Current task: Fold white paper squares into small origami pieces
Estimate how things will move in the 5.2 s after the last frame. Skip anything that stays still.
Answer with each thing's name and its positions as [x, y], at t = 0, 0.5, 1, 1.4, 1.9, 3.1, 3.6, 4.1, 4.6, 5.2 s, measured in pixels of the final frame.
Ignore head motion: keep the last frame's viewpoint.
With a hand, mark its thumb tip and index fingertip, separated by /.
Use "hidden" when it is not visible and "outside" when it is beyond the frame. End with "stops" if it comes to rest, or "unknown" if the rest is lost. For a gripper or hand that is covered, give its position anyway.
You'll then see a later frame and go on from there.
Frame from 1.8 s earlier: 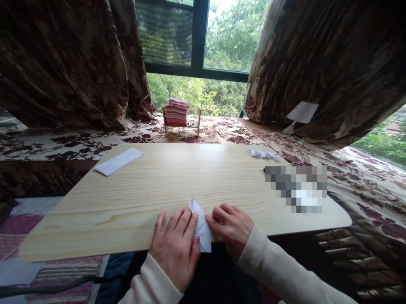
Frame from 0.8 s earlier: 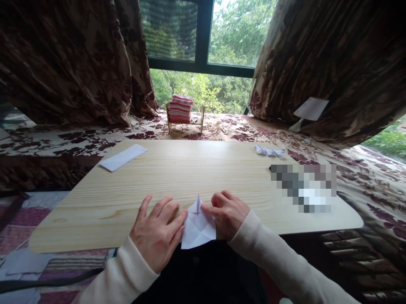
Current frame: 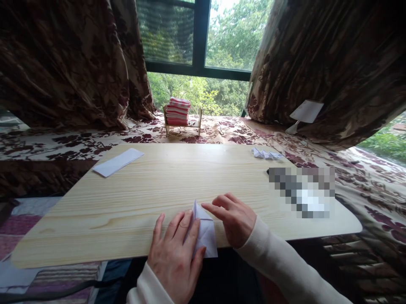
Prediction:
left hand: [202, 243]/[204, 220] [203, 241]/[204, 220] [204, 241]/[204, 219] [203, 241]/[204, 219] [202, 241]/[203, 222] [206, 245]/[202, 220] [208, 247]/[204, 220] stops
right hand: [214, 218]/[199, 207] [208, 216]/[195, 213] [207, 215]/[201, 214] [200, 216]/[195, 212] [198, 216]/[193, 213] [203, 213]/[195, 205] [201, 218]/[196, 212] [200, 221]/[192, 212] [200, 220]/[194, 215] [204, 222]/[196, 214]

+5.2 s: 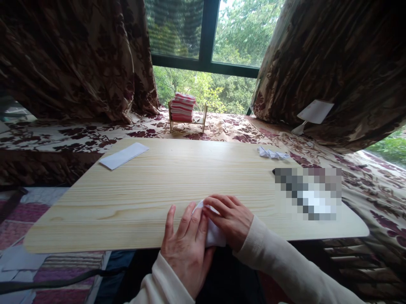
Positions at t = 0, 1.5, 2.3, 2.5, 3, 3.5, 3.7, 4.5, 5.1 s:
left hand: [216, 242]/[210, 215] [216, 239]/[211, 213] [212, 238]/[211, 215] [210, 236]/[210, 215] [212, 237]/[211, 214] [214, 237]/[212, 215] [214, 238]/[213, 214] [183, 221]/[191, 214] [194, 216]/[200, 211]
right hand: [209, 218]/[201, 210] [210, 209]/[207, 208] [208, 209]/[200, 206] [207, 208]/[200, 205] [211, 209]/[205, 205] [221, 212]/[211, 207] [221, 207]/[213, 205] [215, 213]/[206, 211] [216, 214]/[206, 211]

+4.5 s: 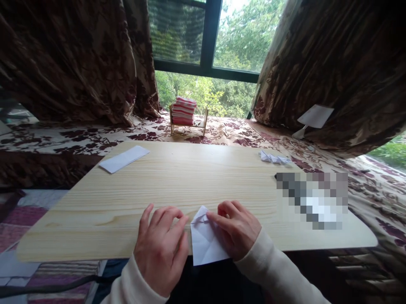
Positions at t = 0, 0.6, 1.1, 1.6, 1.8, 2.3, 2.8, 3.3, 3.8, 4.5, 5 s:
partly folded white paper square: [206, 239] [206, 241] [206, 241] [207, 252] [206, 265] [207, 265] [210, 264] [217, 269] [208, 250] [207, 227] [205, 229]
left hand: [184, 229]/[193, 221] [195, 224]/[201, 218] [198, 228]/[206, 221] [196, 236]/[202, 227] [200, 244]/[199, 235] [201, 244]/[203, 234] [210, 231]/[213, 235] [210, 227]/[216, 232] [200, 225]/[200, 221] [200, 218]/[204, 220] [203, 206]/[204, 211]
right hand: [217, 220]/[208, 218] [218, 222]/[208, 218] [216, 220]/[207, 217] [210, 224]/[206, 217] [212, 234]/[214, 228] [217, 237]/[218, 241] [215, 231]/[215, 227] [218, 226]/[212, 219] [217, 221]/[209, 211] [216, 208]/[213, 206] [215, 207]/[212, 208]

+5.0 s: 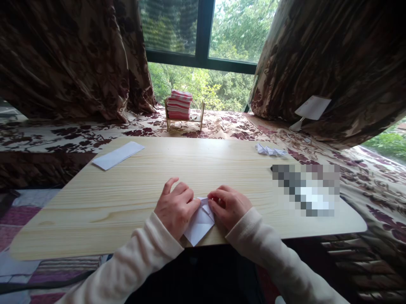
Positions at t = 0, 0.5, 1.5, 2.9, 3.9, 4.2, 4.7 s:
left hand: [198, 200]/[199, 204] [203, 204]/[201, 205] [200, 209]/[204, 203] [199, 215]/[207, 211] [199, 215]/[205, 210] [198, 215]/[207, 202] [203, 209]/[210, 199]

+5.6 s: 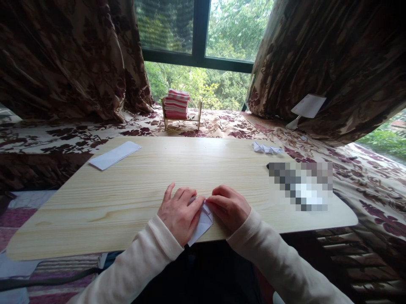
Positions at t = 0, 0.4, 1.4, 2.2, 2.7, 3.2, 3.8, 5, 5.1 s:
partly folded white paper square: [203, 221] [203, 217] [192, 253] [199, 241] [197, 241] [193, 239] [197, 234] [195, 223] [195, 223]
left hand: [199, 209]/[205, 199] [201, 200]/[197, 198] [195, 228]/[198, 227] [195, 212]/[193, 219] [192, 208]/[189, 214] [186, 202]/[188, 203] [198, 210]/[200, 196] [195, 200]/[190, 179] [195, 199]/[191, 178]
right hand: [210, 202]/[205, 203] [211, 204]/[210, 201] [212, 225]/[209, 233] [204, 209]/[201, 206] [202, 212]/[193, 207] [201, 211]/[194, 200] [202, 205]/[195, 199] [197, 198]/[198, 202] [196, 197]/[199, 202]

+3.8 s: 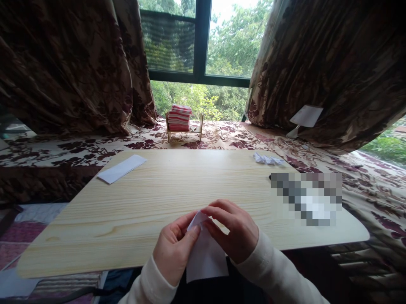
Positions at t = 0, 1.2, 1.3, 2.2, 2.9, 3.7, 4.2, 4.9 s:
partly folded white paper square: [204, 250] [202, 239] [202, 238] [201, 232] [202, 235] [204, 238] [202, 238] [201, 245]
left hand: [204, 225]/[206, 210] [201, 214]/[196, 193] [201, 214]/[196, 191] [199, 212]/[193, 191] [202, 213]/[205, 203] [201, 212]/[205, 209] [203, 212]/[204, 209] [197, 213]/[206, 219]
right hand: [208, 219]/[201, 214] [203, 212]/[204, 216] [202, 211]/[204, 216] [203, 205]/[202, 206] [200, 200]/[199, 206] [203, 205]/[199, 207] [205, 209]/[197, 210] [213, 217]/[195, 217]

